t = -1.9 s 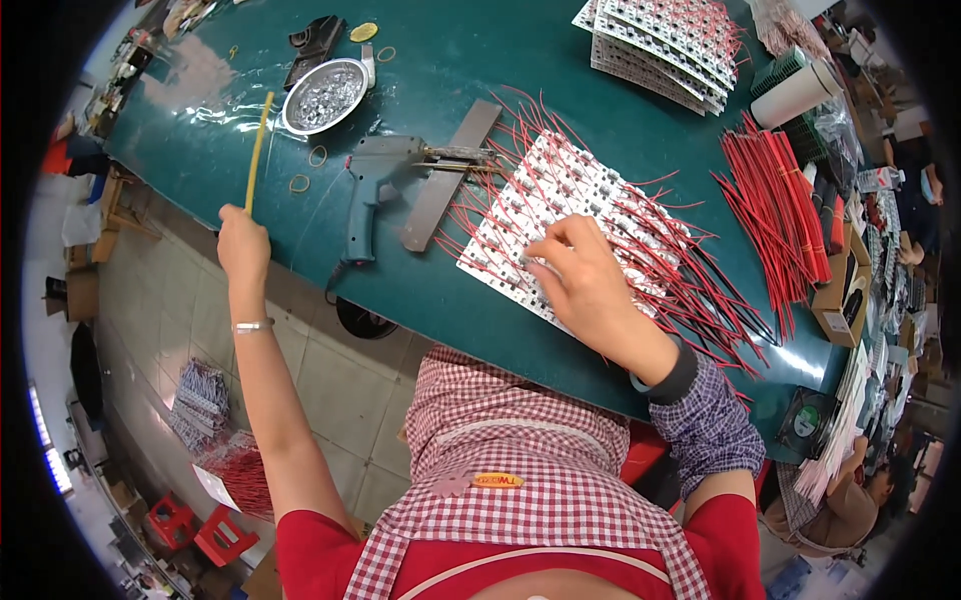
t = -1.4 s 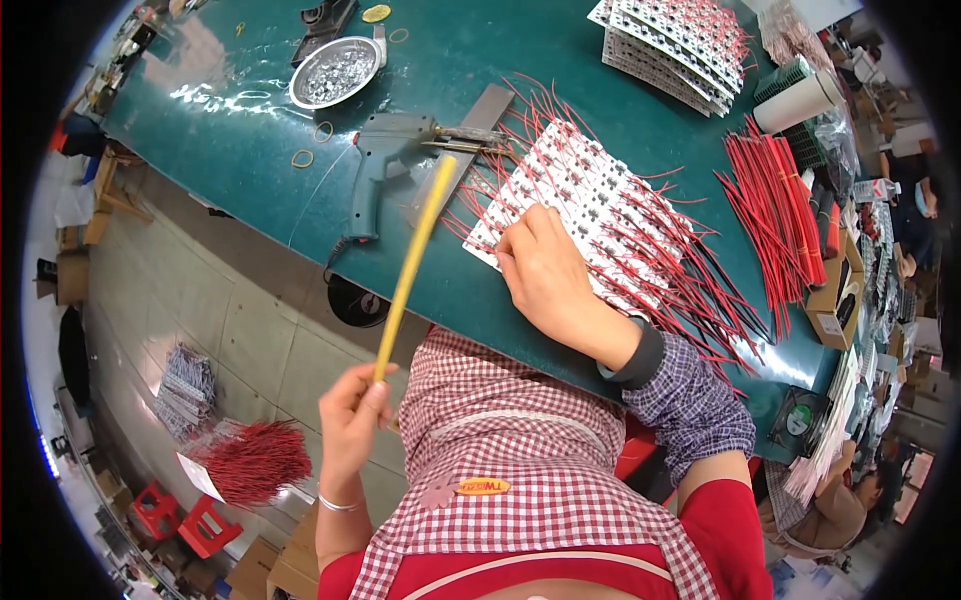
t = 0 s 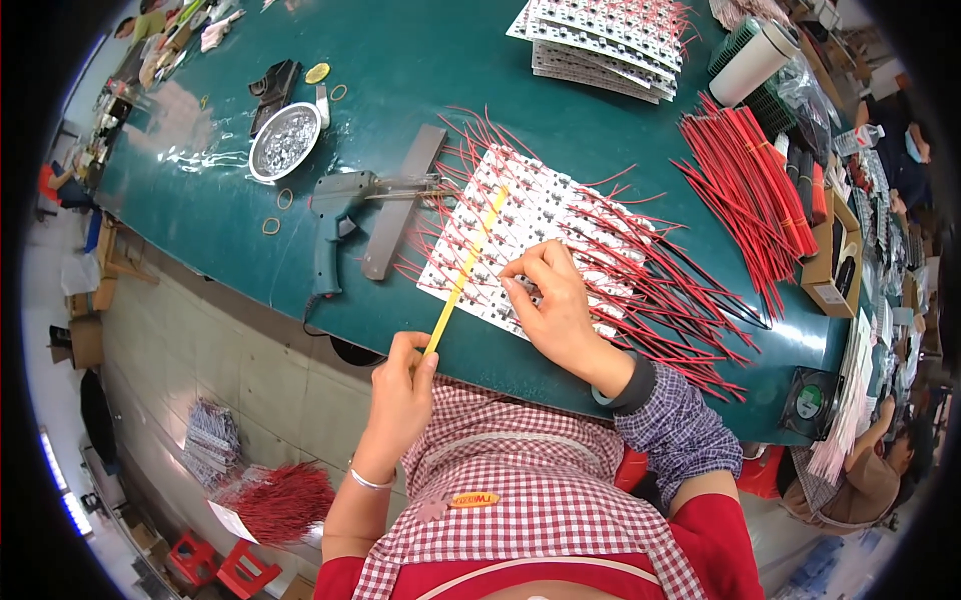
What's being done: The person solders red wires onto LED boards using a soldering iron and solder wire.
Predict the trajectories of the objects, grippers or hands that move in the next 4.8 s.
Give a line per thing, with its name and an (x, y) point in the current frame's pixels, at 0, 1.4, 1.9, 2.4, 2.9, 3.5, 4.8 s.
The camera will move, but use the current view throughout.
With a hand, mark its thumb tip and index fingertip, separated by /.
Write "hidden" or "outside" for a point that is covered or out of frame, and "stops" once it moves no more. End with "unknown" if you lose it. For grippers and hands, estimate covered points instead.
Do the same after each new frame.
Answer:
thin yellow strip: (467, 270) (510, 223) (521, 236) (529, 236) (481, 213) (515, 218) (244, 200)
left hand: (431, 355)/(425, 344) (456, 320)/(461, 285) (465, 338)/(477, 293) (467, 350)/(489, 298) (444, 340)/(447, 301) (468, 325)/(477, 287) (266, 281)/(258, 250)
right hand: (507, 285)/(510, 277) (567, 162)/(544, 151) (571, 162)/(550, 163) (608, 193)/(569, 175) (534, 227)/(531, 225) (572, 270)/(560, 258) (714, 207)/(727, 183)

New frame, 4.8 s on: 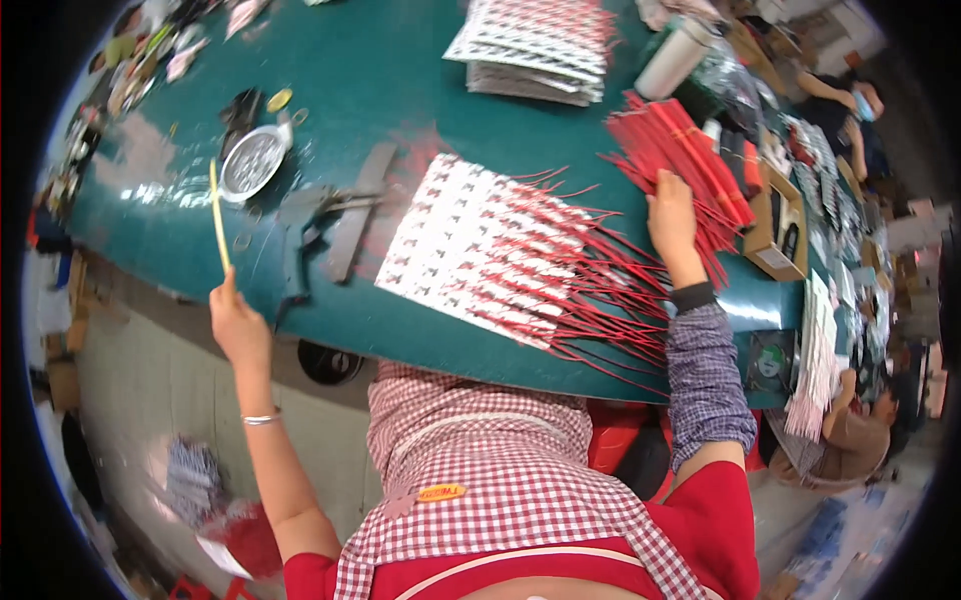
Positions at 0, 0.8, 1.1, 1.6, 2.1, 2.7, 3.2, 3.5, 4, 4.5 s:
thin yellow strip: (218, 219) (236, 191) (261, 176) (247, 218) stops
teal soldering gun: (305, 208) (305, 208) (305, 208) (305, 208) (307, 208) (337, 183) (401, 203) (413, 202) stops
small bunch of red and black wires: hidden hidden (695, 137) (694, 144) (658, 191) (560, 207) stops
left hand: (239, 296)/(231, 266) (233, 279)/(231, 246) (239, 263)/(246, 233) (275, 252)/(268, 238) (310, 262)/(280, 235) (359, 256)/(349, 221) (420, 266)/(401, 247) (426, 259)/(412, 240) (428, 262)/(419, 247) (420, 266)/(415, 250)
right hand: (651, 196)/(661, 172) (666, 196)/(665, 186) (697, 162)/(694, 151) (635, 166)/(637, 163) (593, 164)/(586, 155) (517, 208)/(500, 182) (510, 210)/(501, 186) stops

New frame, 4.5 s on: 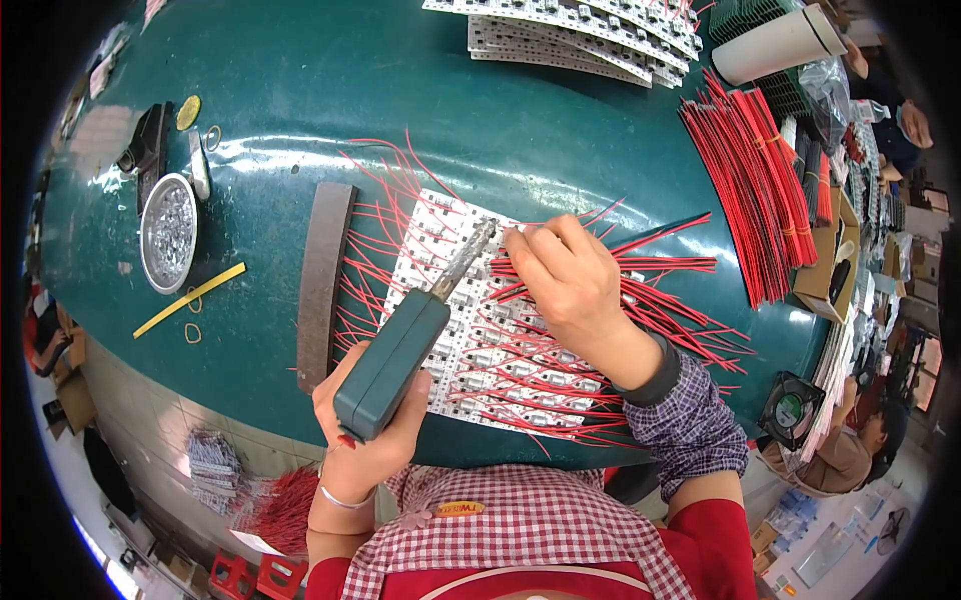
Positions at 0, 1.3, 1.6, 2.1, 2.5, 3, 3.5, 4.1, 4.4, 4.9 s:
teal soldering gun: (402, 345) (384, 375) (377, 385) (394, 381) (386, 386) (387, 384) (405, 379) (406, 381) (408, 381) (391, 387)
small bunch of red and black wires: (602, 267) (601, 268) (606, 284) (598, 284) stops
left hand: (419, 379)/(408, 360) (418, 400)/(402, 376) (415, 407)/(394, 381) (422, 406)/(408, 380) (417, 407)/(402, 378) (417, 406)/(402, 378) (422, 404)/(411, 383) (422, 403)/(410, 389) (422, 401)/(412, 391) (416, 408)/(406, 390)
right hand: (527, 270)/(514, 233) (526, 269)/(514, 235) (545, 280)/(515, 235) (537, 282)/(508, 253) (543, 282)/(510, 250) (543, 289)/(508, 253) (540, 288)/(504, 257) (539, 288)/(505, 258) (533, 284)/(503, 257) (532, 282)/(504, 256)

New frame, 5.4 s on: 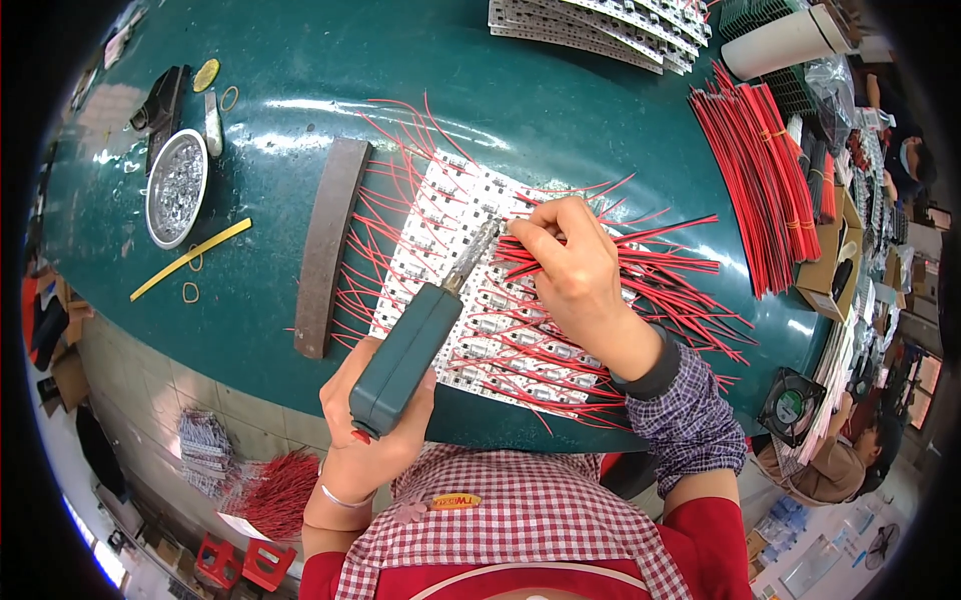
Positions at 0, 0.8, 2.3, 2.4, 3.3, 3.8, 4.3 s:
teal soldering gun: (416, 339) (420, 342) (396, 337) (396, 340) (386, 358) (396, 361) (396, 361)
small bunch of red and black wires: (605, 256) (606, 257) (609, 243) (609, 241) (604, 276) stops
left hand: (423, 376)/(413, 362) (427, 380)/(418, 368) (423, 382)/(410, 361) (424, 383)/(411, 360) (416, 394)/(405, 380) stops
right hand: (548, 255)/(514, 223) (541, 252)/(519, 227) (539, 241)/(523, 221) (540, 241)/(522, 221) (552, 283)/(513, 243) (532, 275)/(513, 248) (545, 282)/(508, 249)

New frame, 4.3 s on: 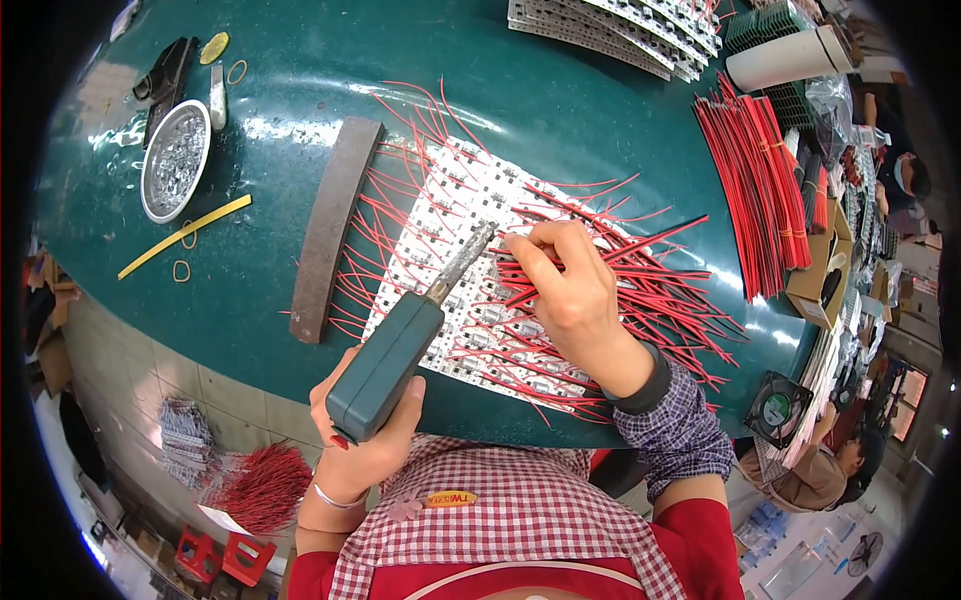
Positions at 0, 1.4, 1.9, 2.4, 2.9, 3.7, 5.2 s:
teal soldering gun: (395, 348) (402, 349) (395, 355) (420, 361) (382, 376) (380, 378) (403, 387)
small bunch of red and black wires: (601, 271) (600, 272) (600, 273) (600, 273) (598, 275) (596, 290) (595, 291)
left hand: (415, 382)/(407, 361) (413, 383)/(404, 365) (409, 389)/(402, 367) (422, 395)/(412, 385) (411, 401)/(398, 382) (406, 404)/(394, 384) (412, 414)/(403, 401)
right hand: (546, 275)/(513, 239) (534, 271)/(510, 239) (521, 272)/(513, 242) (517, 272)/(513, 241) (524, 272)/(510, 239) (535, 300)/(500, 263) (512, 291)/(503, 266)

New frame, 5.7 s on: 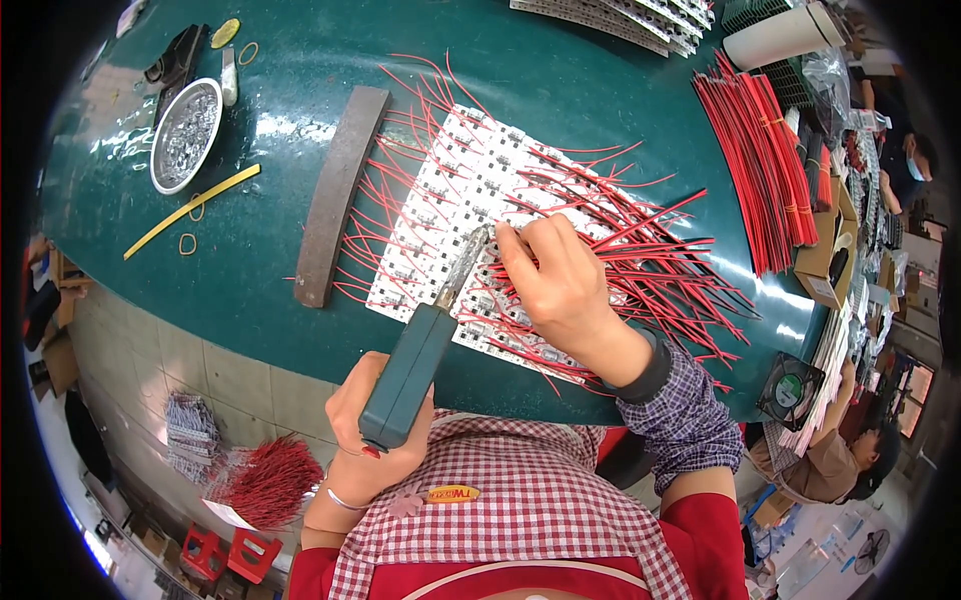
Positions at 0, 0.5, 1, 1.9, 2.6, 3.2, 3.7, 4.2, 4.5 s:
teal soldering gun: (416, 358) (403, 364) (415, 359) (376, 367) (367, 365) (390, 368) (399, 365) (384, 382) (394, 380)
left hand: (421, 391)/(412, 375) (418, 389)/(408, 375) (425, 383)/(414, 368) (409, 391)/(395, 373) (403, 388)/(385, 367) (410, 394)/(399, 376) (412, 392)/(402, 382) (406, 403)/(397, 387) (411, 401)/(399, 382)
right hand: (516, 264)/(508, 230) (518, 262)/(505, 226) (517, 262)/(502, 227) (524, 259)/(501, 225) (540, 280)/(494, 231) (523, 278)/(500, 248) (516, 279)/(500, 251) (517, 277)/(499, 249) (525, 280)/(492, 253)

